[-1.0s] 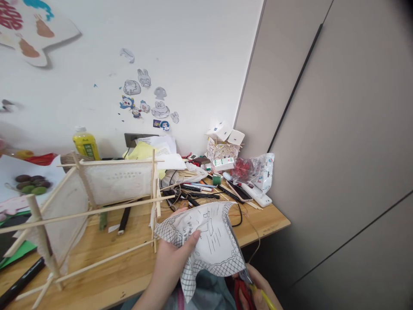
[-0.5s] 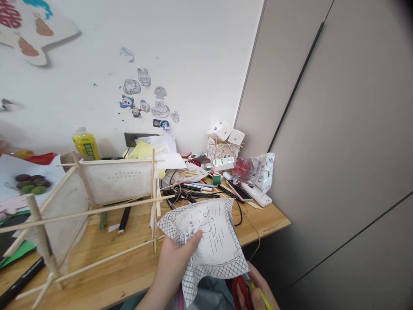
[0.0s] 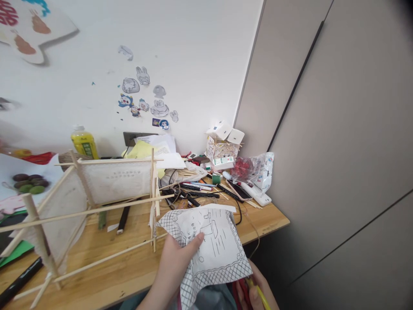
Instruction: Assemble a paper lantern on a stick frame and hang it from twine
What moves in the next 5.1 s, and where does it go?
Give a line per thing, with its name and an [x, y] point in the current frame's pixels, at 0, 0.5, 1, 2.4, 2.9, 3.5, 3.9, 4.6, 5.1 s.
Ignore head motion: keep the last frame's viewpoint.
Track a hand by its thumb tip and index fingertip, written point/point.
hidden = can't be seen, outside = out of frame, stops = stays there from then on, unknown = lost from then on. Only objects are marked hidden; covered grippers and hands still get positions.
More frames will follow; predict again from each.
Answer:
white paper panel with drawing and crosshatched border: [208, 245] [208, 244] [207, 241] [214, 227] [217, 223] [218, 221] [218, 218] [215, 222] [210, 266]
scissors with red and yellow handles: hidden [254, 285] [253, 282] [253, 260] [253, 251] [252, 242] [250, 234] [247, 207] [227, 207]
left hand: [201, 230]/[191, 219] [201, 230]/[191, 217] [198, 222]/[193, 213] [206, 214]/[198, 201] [212, 211]/[202, 198] [213, 209]/[203, 197] [214, 209]/[205, 196] [209, 209]/[201, 197] [182, 283]/[192, 278]

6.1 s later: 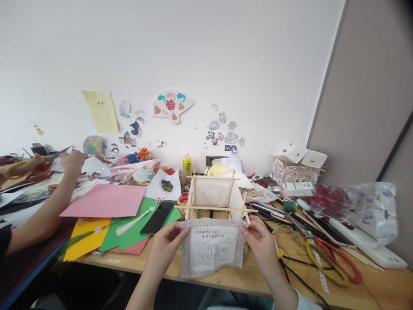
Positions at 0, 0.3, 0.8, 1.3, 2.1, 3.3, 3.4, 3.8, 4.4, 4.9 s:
white paper panel with drawing and crosshatched border: [212, 247] [215, 238] [216, 237] [216, 240] [217, 239] [216, 230] [216, 232] [216, 234] [219, 232] [218, 231]
left hand: [190, 228]/[185, 236] [193, 221]/[189, 225] [194, 217]/[189, 226] [191, 212]/[189, 223] [185, 218]/[183, 224] [190, 210]/[188, 219] [190, 211]/[188, 220] [191, 219]/[191, 221] [194, 213]/[193, 219] [194, 211]/[196, 206]
right hand: [241, 227]/[242, 231] [243, 220]/[243, 225] [242, 219]/[243, 224] [241, 218]/[242, 221] [242, 215]/[244, 220] [241, 212]/[245, 217] [242, 212]/[245, 218] [245, 212]/[245, 218] [246, 211]/[244, 208] [247, 209]/[244, 207]

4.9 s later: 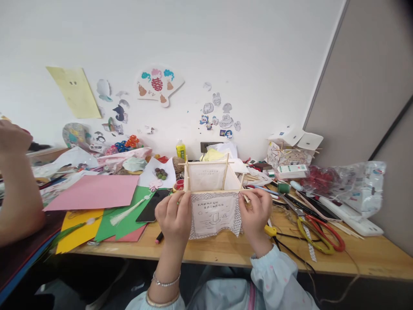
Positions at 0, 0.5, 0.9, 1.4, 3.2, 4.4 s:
white paper panel with drawing and crosshatched border: [215, 214] [214, 215] [213, 213] [212, 214] [206, 245] [206, 245]
wooden stick lantern frame with paper sides: [210, 186] [210, 186] [210, 186] [210, 186] [210, 186] [215, 193]
yellow hot glue gun: [270, 230] [270, 230] [270, 230] [270, 230] [250, 217] [236, 229]
right hand: [243, 194]/[241, 192] [242, 193]/[239, 192] [241, 194]/[238, 191] [240, 195]/[236, 190] [264, 223]/[258, 217] [227, 233]/[224, 224]

